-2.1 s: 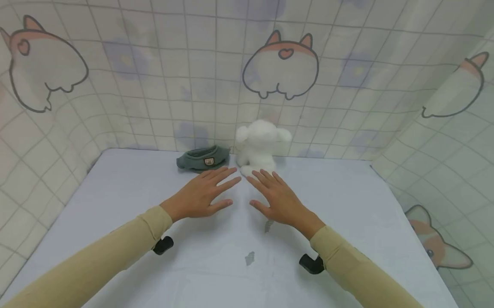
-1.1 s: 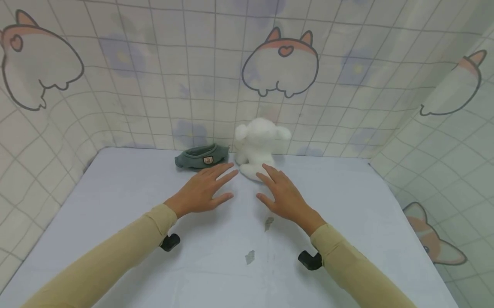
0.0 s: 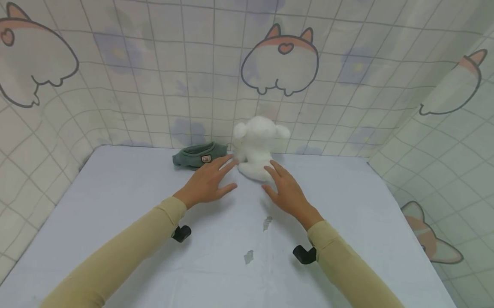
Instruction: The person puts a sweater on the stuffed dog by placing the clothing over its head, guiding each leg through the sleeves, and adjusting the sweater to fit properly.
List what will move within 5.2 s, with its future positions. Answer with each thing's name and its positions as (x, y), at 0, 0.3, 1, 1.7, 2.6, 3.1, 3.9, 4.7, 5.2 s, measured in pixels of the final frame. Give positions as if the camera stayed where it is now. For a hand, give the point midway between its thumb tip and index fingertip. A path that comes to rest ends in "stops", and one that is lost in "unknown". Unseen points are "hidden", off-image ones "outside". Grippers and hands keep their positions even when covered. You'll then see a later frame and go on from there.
white stuffed dog: (257, 147) (257, 147) (257, 147) (257, 147) (257, 147) (258, 147) (262, 151) (267, 157) (267, 158)
left hand: (237, 172) (237, 170) (239, 167) (239, 162) (243, 159) (243, 158) (243, 160) (243, 154) (245, 152)

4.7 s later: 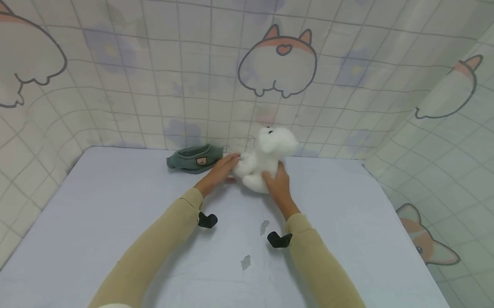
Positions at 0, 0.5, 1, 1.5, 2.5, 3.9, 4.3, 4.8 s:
white stuffed dog: (264, 159) (264, 160) (260, 155) (262, 152) (268, 152) (256, 151) stops

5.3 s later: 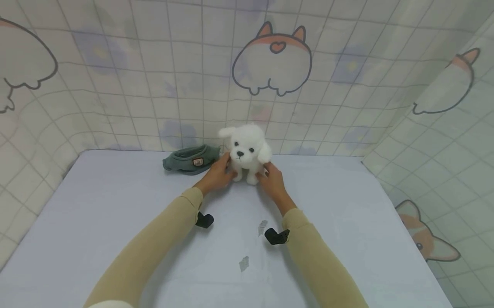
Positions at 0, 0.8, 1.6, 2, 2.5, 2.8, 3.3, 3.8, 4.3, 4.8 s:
small green sweater with patch: (191, 159) (191, 159) (191, 159) (191, 159) (194, 158) (196, 158) (195, 160) (196, 172) (198, 187) (199, 186)
left hand: (236, 161) (231, 168) (217, 168) (207, 164) (199, 162) (194, 160) (189, 164) (190, 178) (194, 195) (195, 181)
right hand: (257, 164) (257, 174) (237, 177) (231, 177) (223, 176) (219, 176) (214, 172) (210, 163) (206, 172) (209, 176)

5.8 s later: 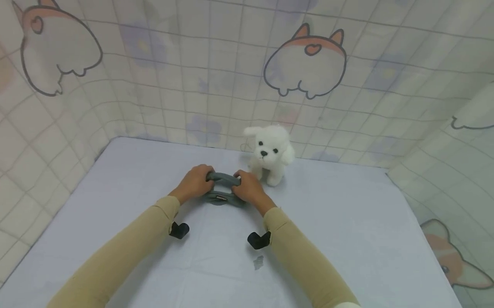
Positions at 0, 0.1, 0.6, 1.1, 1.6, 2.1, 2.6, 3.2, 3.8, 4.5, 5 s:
small green sweater with patch: (223, 188) (224, 188) (230, 185) (244, 184) (253, 180) (260, 173) (264, 163) (266, 157) (267, 158) (270, 158) (272, 156)
left hand: (214, 178) (215, 177) (223, 173) (240, 174) (247, 172) (253, 165) (253, 157) (253, 149) (258, 142) (258, 146) (259, 149)
right hand: (234, 180) (236, 181) (243, 178) (258, 176) (265, 178) (276, 175) (280, 166) (283, 160) (280, 149) (284, 150) (285, 152)

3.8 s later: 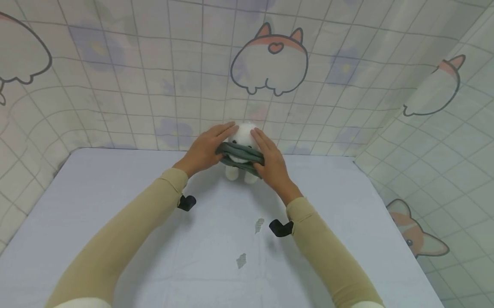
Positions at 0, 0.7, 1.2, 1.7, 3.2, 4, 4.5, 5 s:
white stuffed dog: (243, 149) (244, 158) (244, 161) (244, 161) (245, 160) (246, 159) (244, 160) (246, 157)
small green sweater with patch: (240, 157) (244, 157) (245, 155) (245, 153) (246, 154) (246, 155) (243, 174) (246, 172)

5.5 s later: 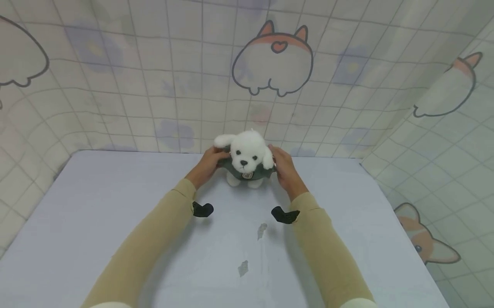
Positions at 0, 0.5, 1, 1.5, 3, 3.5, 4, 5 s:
white stuffed dog: (247, 157) (247, 157) (247, 158) (254, 158) (241, 177) (240, 178) stops
small green sweater with patch: (247, 173) (247, 173) (248, 173) (246, 169) (236, 178) stops
left hand: (231, 149) (235, 165) (236, 169) (235, 165) (227, 162) (226, 161) (224, 160) (218, 161)
right hand: (265, 146) (253, 136) (248, 137) (264, 139) (264, 166) (246, 145) (247, 151) (242, 163)

